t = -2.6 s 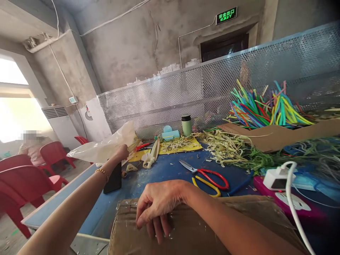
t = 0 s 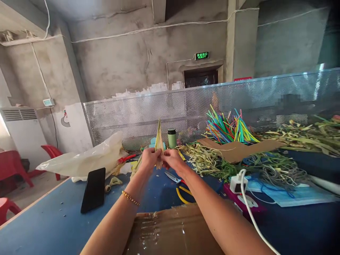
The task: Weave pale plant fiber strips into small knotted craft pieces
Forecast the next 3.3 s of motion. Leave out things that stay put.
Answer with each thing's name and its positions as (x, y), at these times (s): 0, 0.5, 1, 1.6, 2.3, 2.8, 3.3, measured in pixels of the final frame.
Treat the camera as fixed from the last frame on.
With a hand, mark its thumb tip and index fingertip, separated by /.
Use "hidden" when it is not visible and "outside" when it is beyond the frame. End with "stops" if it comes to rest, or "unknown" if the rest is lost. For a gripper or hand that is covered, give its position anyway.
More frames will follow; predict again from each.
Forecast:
red and yellow handled scissors: (181, 187) (181, 187) (181, 187) (183, 184) (197, 165) (197, 164) hidden
broad pointed pale corn husk: (159, 142) (164, 157) (163, 161) (169, 152) stops
left hand: (162, 149)/(159, 156) (161, 163)/(157, 168) (162, 164)/(160, 170) (164, 157)/(160, 165) stops
right hand: (158, 157)/(162, 159) (180, 142)/(181, 147) (183, 193)/(178, 188) (181, 185)/(182, 183) (187, 157)/(189, 163) (188, 157)/(190, 161) unknown

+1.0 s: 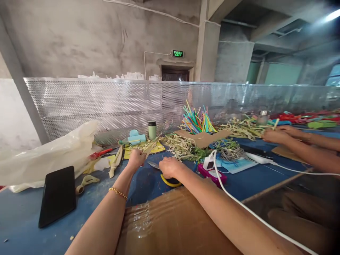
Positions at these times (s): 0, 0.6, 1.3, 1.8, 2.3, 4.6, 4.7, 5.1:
red and yellow handled scissors: (167, 176) (170, 168) (184, 148) (183, 148) hidden (166, 173) stops
broad pointed pale corn husk: (148, 149) (154, 141) (154, 142) (155, 143) (154, 142) (153, 147) (153, 147) (155, 154)
left hand: (146, 153)/(145, 159) (149, 145)/(146, 154) (148, 147)/(143, 155) (149, 147)/(144, 154) (148, 147)/(144, 154) (150, 150)/(145, 158) (148, 151)/(144, 159) (154, 155)/(149, 162)
right hand: (167, 176)/(162, 173) (165, 170)/(166, 168) (173, 143)/(174, 149) (174, 143)/(174, 147) unknown

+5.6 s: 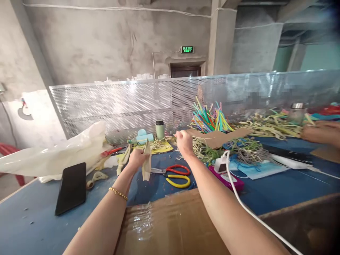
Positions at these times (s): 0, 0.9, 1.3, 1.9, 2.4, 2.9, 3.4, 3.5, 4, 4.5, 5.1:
red and yellow handled scissors: (173, 174) (173, 174) (173, 174) (168, 172) (163, 152) (161, 158) (166, 161) (167, 161) (171, 157) (179, 154) (188, 151)
broad pointed pale corn husk: (147, 160) (150, 151) (142, 144) (137, 143) (123, 142) (132, 141) (136, 142) (136, 142) (144, 139) (154, 133) (158, 129)
left hand: (148, 155)/(143, 159) (151, 146)/(149, 152) (148, 145)/(146, 149) (138, 144)/(136, 141) (136, 141)/(132, 141) (142, 140)/(139, 139) (149, 142)/(145, 140) (149, 142)/(145, 140) (155, 140)/(152, 138) (164, 136)/(162, 133) (168, 132)/(166, 130)
right hand: (179, 134)/(175, 137) (155, 150)/(158, 154) (166, 167)/(167, 167) (167, 172)/(167, 170) (161, 155)/(162, 153) (153, 150)/(157, 158) (153, 150)/(157, 155) (153, 150)/(157, 155) (158, 146)/(160, 152) unknown

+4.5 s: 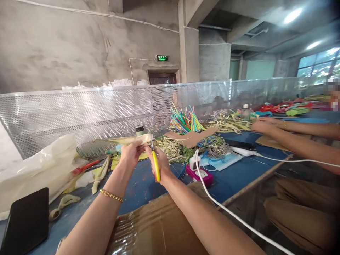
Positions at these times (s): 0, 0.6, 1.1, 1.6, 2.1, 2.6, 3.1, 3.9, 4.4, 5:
red and yellow handled scissors: (154, 160) (162, 155) (142, 184) stops
broad pointed pale corn husk: (132, 140) (135, 136) (125, 148) (124, 152) (121, 148) (131, 150) (132, 149) (137, 147) (141, 144) (135, 144)
left hand: (142, 142)/(140, 139) (146, 138)/(144, 136) (137, 148)/(133, 149) (135, 157)/(132, 156) (121, 144)/(121, 153) (130, 148)/(126, 158) (130, 147)/(128, 157) (136, 151)/(134, 154) (138, 158)/(137, 157) (144, 163)/(144, 163)

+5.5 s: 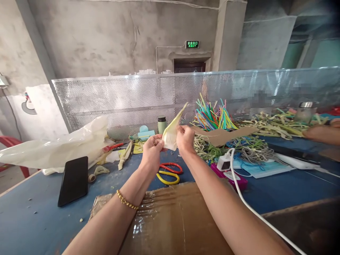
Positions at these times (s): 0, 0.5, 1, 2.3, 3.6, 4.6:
broad pointed pale corn husk: (172, 132) (173, 132) (174, 132) (167, 137) (187, 160) (187, 165)
left hand: (167, 141)/(164, 138) (174, 151)/(172, 153) (172, 144)/(169, 149) (158, 146)/(160, 141) (146, 139)/(147, 137) unknown
right hand: (179, 127)/(176, 130) (179, 126)/(177, 129) (181, 128)/(179, 131) (169, 131)/(168, 135) (178, 142)/(177, 144) (167, 154)/(166, 157)

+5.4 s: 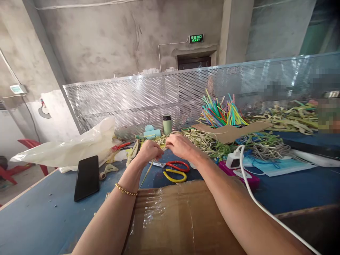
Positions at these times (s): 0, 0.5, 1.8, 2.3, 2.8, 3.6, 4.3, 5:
red and yellow handled scissors: (171, 169) (170, 171) (167, 150) (170, 159) (163, 173) stops
thin pale husk strip: (148, 169) (144, 145) (144, 152) (140, 159) (144, 148) (158, 139) (164, 137) (137, 144)
left hand: (163, 152)/(162, 155) (149, 138)/(152, 139) (151, 140)/(149, 140) (147, 145)/(146, 144) (145, 136)/(145, 134) (162, 140)/(158, 145) (163, 139)/(160, 146) (138, 152)/(141, 153)
right hand: (168, 144)/(168, 147) (172, 175)/(168, 166) (156, 150)/(161, 147) (160, 161)/(165, 158) (159, 150)/(159, 154) (161, 135)/(165, 139) (169, 132)/(174, 135) (199, 133)/(199, 130)

